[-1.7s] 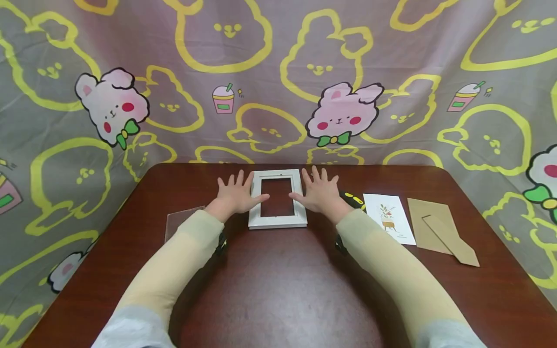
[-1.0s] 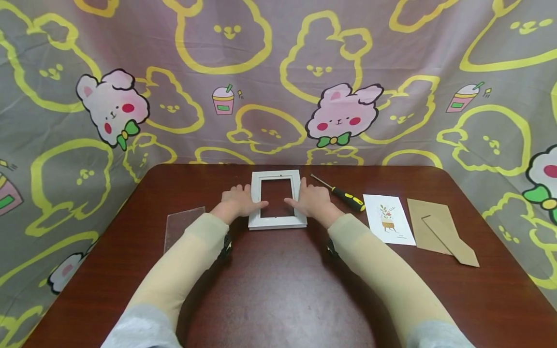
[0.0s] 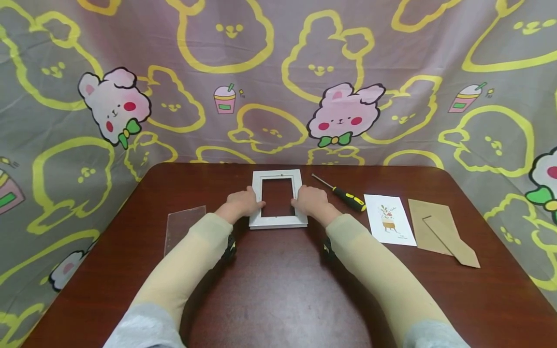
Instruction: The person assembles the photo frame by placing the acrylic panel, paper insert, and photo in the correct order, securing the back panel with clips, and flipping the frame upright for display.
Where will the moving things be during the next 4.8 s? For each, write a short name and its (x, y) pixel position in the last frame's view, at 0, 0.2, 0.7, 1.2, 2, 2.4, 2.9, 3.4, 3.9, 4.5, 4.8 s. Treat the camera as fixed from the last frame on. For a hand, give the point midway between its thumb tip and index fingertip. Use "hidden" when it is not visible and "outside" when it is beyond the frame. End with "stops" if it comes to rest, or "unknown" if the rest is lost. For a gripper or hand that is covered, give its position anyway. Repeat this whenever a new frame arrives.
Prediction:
white picture frame: (278, 198) (278, 199) (278, 198) (279, 198) (293, 204) (301, 218) (304, 235) stops
left hand: (256, 194) (256, 194) (253, 194) (255, 192) (267, 203) (274, 217) (277, 234) (279, 239) (279, 238) (251, 227) (203, 221)
right hand: (298, 197) (297, 198) (296, 203) (298, 202) (314, 206) (323, 217) (328, 229) stops

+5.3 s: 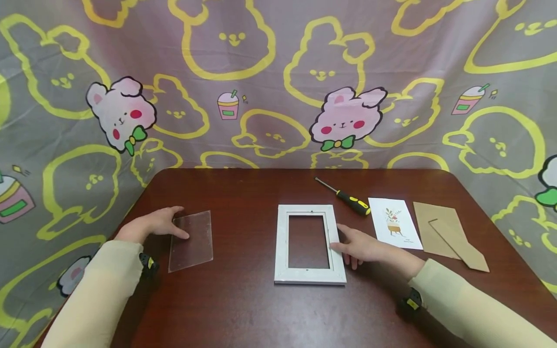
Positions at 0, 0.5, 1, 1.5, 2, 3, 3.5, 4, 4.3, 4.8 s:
clear acrylic panel: (191, 239) (191, 239) (191, 239) (190, 239) (191, 239) (193, 237) (194, 237) (192, 235) (194, 228) (198, 224)
left hand: (185, 223) (187, 226) (188, 228) (187, 228) (186, 227) (188, 227) (186, 225) (184, 217) (182, 211) (185, 210)

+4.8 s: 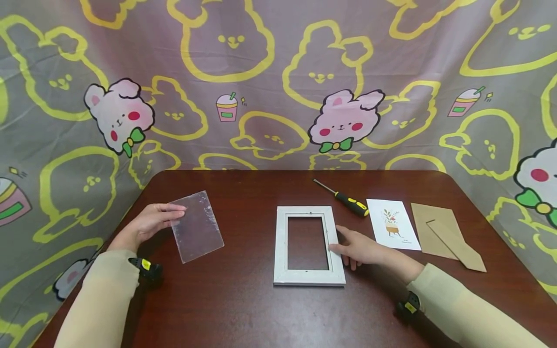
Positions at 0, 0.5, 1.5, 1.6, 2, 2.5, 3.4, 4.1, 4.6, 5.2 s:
clear acrylic panel: (197, 226) (202, 220) (234, 209) (238, 209) (258, 209) (278, 212) (298, 219) (303, 229) (306, 235) (307, 238)
left hand: (184, 212) (187, 204) (219, 193) (224, 193) (241, 191) (259, 189) (283, 196) (291, 204) (295, 210) (296, 215)

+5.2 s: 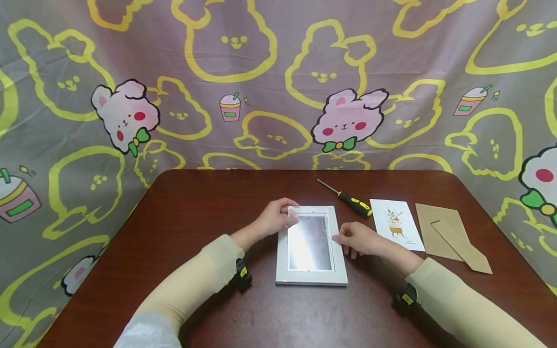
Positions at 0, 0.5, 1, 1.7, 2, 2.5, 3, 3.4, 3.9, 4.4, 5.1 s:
left hand: (299, 214) (298, 215) (298, 217) (298, 218) (299, 220) (299, 223) (299, 224) (299, 233) (299, 234) (292, 217) (287, 211)

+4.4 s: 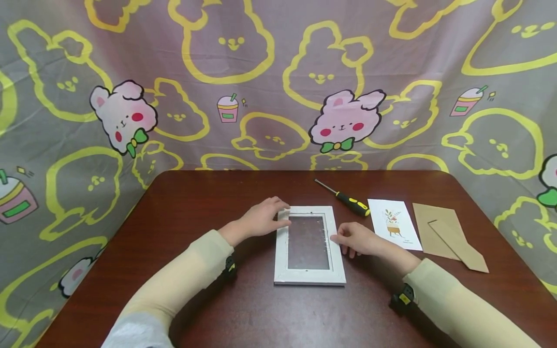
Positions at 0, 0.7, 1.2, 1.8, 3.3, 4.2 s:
right hand: (335, 241) (335, 241) (334, 242) (334, 242) (398, 219) (405, 226)

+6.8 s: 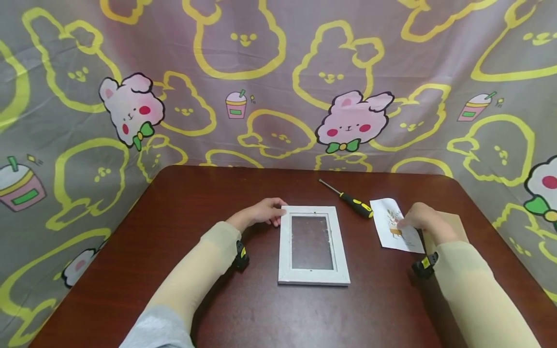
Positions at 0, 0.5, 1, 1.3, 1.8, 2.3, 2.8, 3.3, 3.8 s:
white photo card with flower print: hidden hidden (402, 213) (390, 203) (374, 202) (348, 204) (332, 212) (332, 220) (326, 226)

